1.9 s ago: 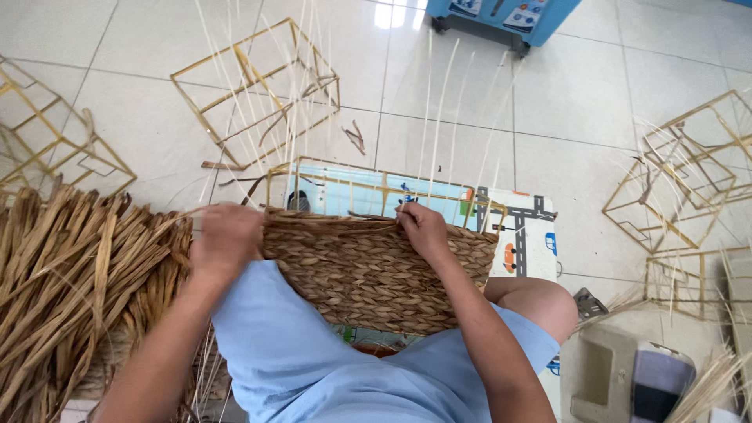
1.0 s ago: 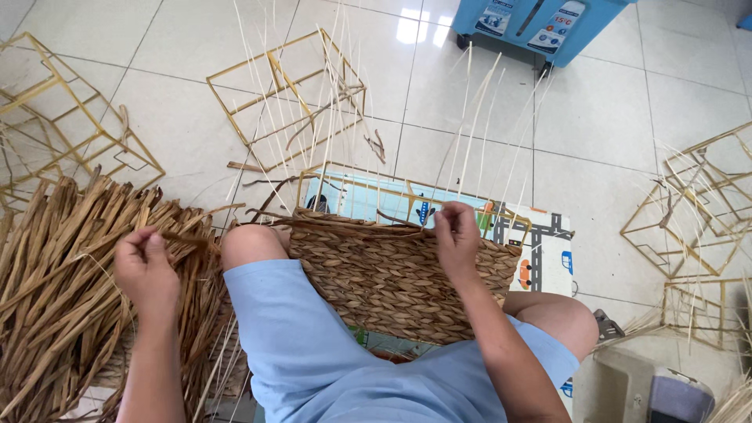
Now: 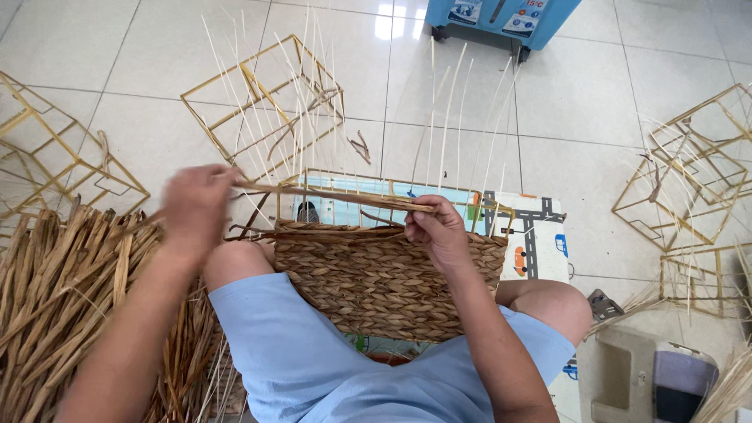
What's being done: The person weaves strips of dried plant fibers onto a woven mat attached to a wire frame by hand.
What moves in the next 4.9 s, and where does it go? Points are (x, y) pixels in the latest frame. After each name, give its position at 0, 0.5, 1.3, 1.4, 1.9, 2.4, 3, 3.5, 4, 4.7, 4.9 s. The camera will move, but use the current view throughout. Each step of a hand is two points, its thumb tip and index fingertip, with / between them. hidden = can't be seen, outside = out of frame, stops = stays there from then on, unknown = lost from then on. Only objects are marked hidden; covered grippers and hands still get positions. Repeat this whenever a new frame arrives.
tan dried fiber strip: (300, 192) (299, 237) (307, 239) (309, 242) (301, 245) (298, 240) hidden hidden hidden hidden hidden
dark brown dried fiber strip: (311, 233) hidden hidden hidden hidden hidden (316, 159) (339, 183) (329, 221) (458, 212) (456, 227)
left hand: (248, 195)/(257, 177) (396, 234)/(398, 218) (395, 232)/(398, 226) (396, 230)/(399, 223) (383, 240)/(385, 234) (368, 223)/(370, 218) (377, 225)/(383, 217) (379, 214)/(380, 214) (383, 233)/(382, 230) (385, 244)/(391, 235) (368, 232)/(371, 227)
right hand: (419, 212)/(416, 205) (419, 221)/(416, 216) (408, 249)/(404, 241) (410, 237)/(405, 230) (407, 221)/(407, 223) (400, 223)/(403, 215) (396, 218)/(399, 212) (393, 224)/(391, 221) (393, 214)/(394, 206) (397, 216)/(406, 215) (377, 233)/(382, 234)

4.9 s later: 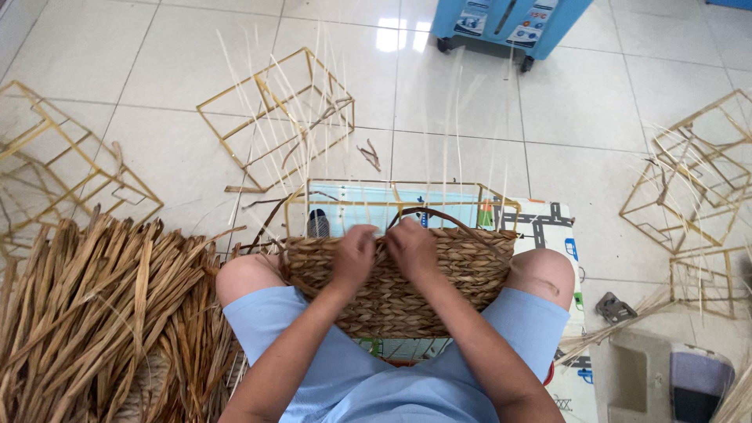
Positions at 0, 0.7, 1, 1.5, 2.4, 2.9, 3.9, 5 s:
woven fiber mat on gold wire frame: (399, 273) (394, 271) (401, 270) (403, 271) (415, 269) (409, 270) (415, 266) (413, 265)
tan dried fiber strip: hidden (349, 271) (362, 263) (355, 269) (377, 263) (371, 260) (328, 238) (341, 231)
dark brown dried fiber strip: (464, 228) (326, 241) (353, 241) (316, 242) (326, 230) (327, 234) (334, 218) hidden
left hand: (378, 236)/(380, 231) (311, 248)/(313, 242) (339, 261)/(338, 247) (283, 245)/(285, 244) (312, 230)/(314, 230) (294, 236)/(298, 236) (396, 228)/(397, 224) (410, 227)/(409, 224)
right hand: (386, 237)/(391, 238) (396, 221)/(396, 215) (403, 215)/(405, 213) (402, 214)/(406, 208) (434, 214)/(440, 207) (427, 212)/(428, 209) (410, 234)/(409, 225) (419, 231)/(419, 225)

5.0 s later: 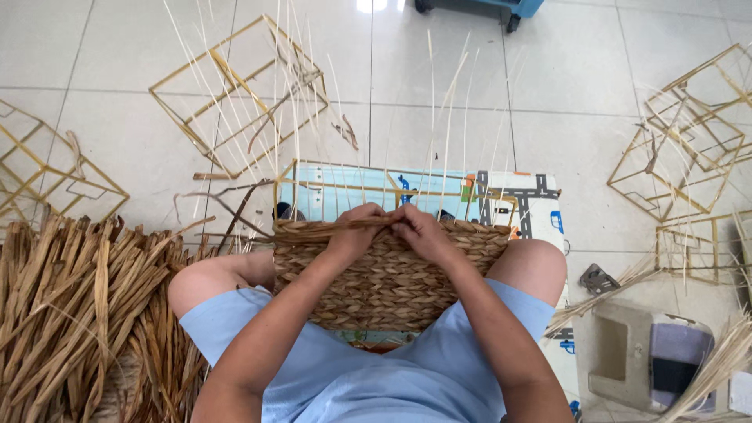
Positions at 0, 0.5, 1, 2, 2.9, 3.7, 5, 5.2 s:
tan dried fiber strip: (311, 230) (304, 185) (325, 195) (278, 193) (247, 242) (248, 237) (326, 250) (341, 247)
dark brown dried fiber strip: hidden hidden hidden (337, 278) (363, 254) hidden hidden hidden
left hand: (384, 224)/(383, 220) (380, 228)/(383, 221) (358, 224)/(368, 219) (292, 182)/(253, 153) (360, 249)/(357, 231) (347, 219)/(345, 213) (316, 231)/(318, 225) (331, 248)/(327, 231)
right hand: (394, 227)/(394, 221) (389, 229)/(387, 219) (390, 224)/(388, 217) (380, 227)/(381, 223) (385, 213)/(384, 212) (367, 228)/(370, 214) (363, 222)/(365, 218) (366, 213)/(367, 211)

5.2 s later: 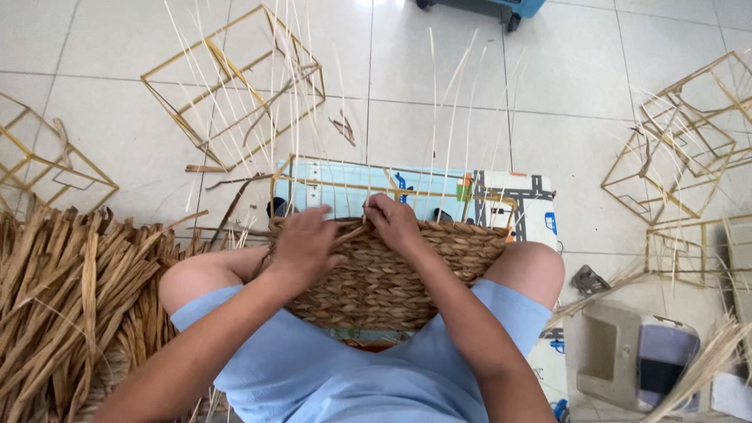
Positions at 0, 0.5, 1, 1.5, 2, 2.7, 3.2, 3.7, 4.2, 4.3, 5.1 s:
tan dried fiber strip: (341, 240) (313, 238) (285, 236) (261, 212) (234, 215) (240, 252) (249, 215) (314, 246) (291, 260) (297, 261) (272, 221)
dark brown dried fiber strip: hidden hidden hidden hidden (322, 271) (304, 224) (290, 189) (290, 213) (283, 218) (274, 225) (263, 232)
left hand: (331, 241)/(327, 223) (326, 216)/(324, 214) (349, 197)/(346, 193) (326, 218)/(324, 189) (317, 223)/(302, 215) (322, 219)/(320, 216) (323, 224)/(326, 208) (290, 210)/(303, 222) (275, 204)/(258, 179) (304, 224)/(303, 214) (310, 215)/(301, 210)
right hand: (367, 206)/(368, 204) (357, 212)/(368, 206) (360, 217)/(362, 211) (357, 220)/(351, 212) (355, 207)/(352, 204) (404, 171)/(391, 190) (346, 213)/(349, 212) (348, 211)/(347, 206) (343, 218)/(338, 212) (341, 217)/(337, 213) (327, 219)/(332, 211)

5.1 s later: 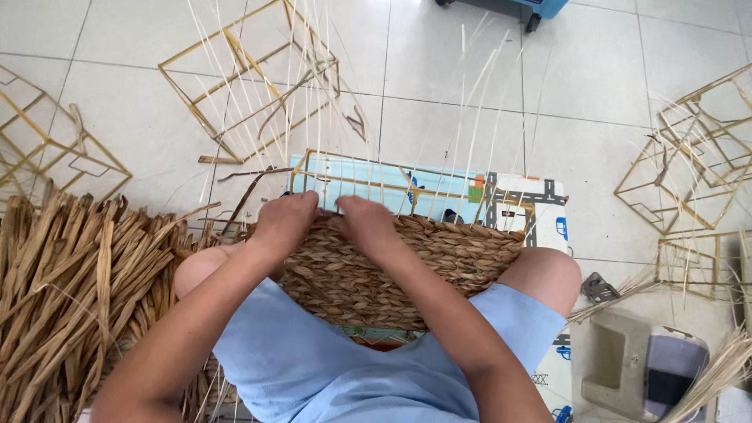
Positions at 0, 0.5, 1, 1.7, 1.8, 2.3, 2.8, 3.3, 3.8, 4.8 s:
tan dried fiber strip: (281, 217) (263, 186) (253, 176) (258, 161) (250, 173) (273, 201) (316, 218) hidden hidden hidden
left hand: (318, 211)/(309, 206) (240, 177)/(242, 168) (298, 234)/(308, 212) (310, 211)/(322, 202) (290, 203)/(295, 179) (298, 211)/(293, 192) (305, 218)/(304, 210) (296, 213)/(299, 207) (314, 211)/(319, 197) (163, 251)/(166, 246)
right hand: (335, 216)/(340, 208) (335, 216)/(342, 215) (335, 210)/(342, 211) (338, 216)/(337, 212) (336, 219)/(333, 216) (337, 216)/(338, 209) (340, 202)/(341, 205) (331, 204)/(339, 202) (333, 220)/(336, 216) (328, 205)/(331, 201)

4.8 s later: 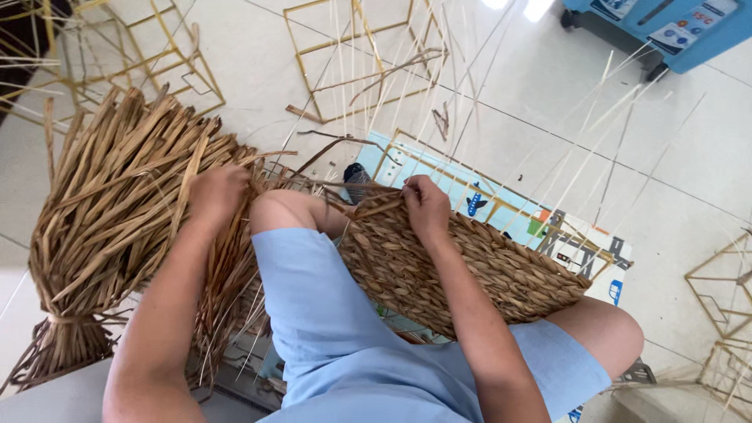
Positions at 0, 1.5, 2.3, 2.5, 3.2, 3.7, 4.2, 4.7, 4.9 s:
long golden dried fiber strip: (200, 170) (273, 212) (280, 197) (282, 195) (279, 195) (270, 206) (270, 219) (269, 222) (270, 205)
left hand: (241, 177)/(244, 173) (389, 200)/(394, 190) (395, 194)/(396, 192) (390, 210)/(389, 199) (354, 170)/(351, 167) (398, 172)/(408, 160) (356, 173)/(372, 152) (353, 185)/(353, 177) (371, 194)/(371, 190)
right hand: (405, 189)/(409, 186) (405, 195)/(404, 189) (409, 191)/(411, 189) (409, 187)/(410, 188) (391, 192)/(393, 189) (401, 195)/(402, 188) (389, 187)/(389, 181) (394, 180)/(393, 176) (394, 181)/(393, 179)

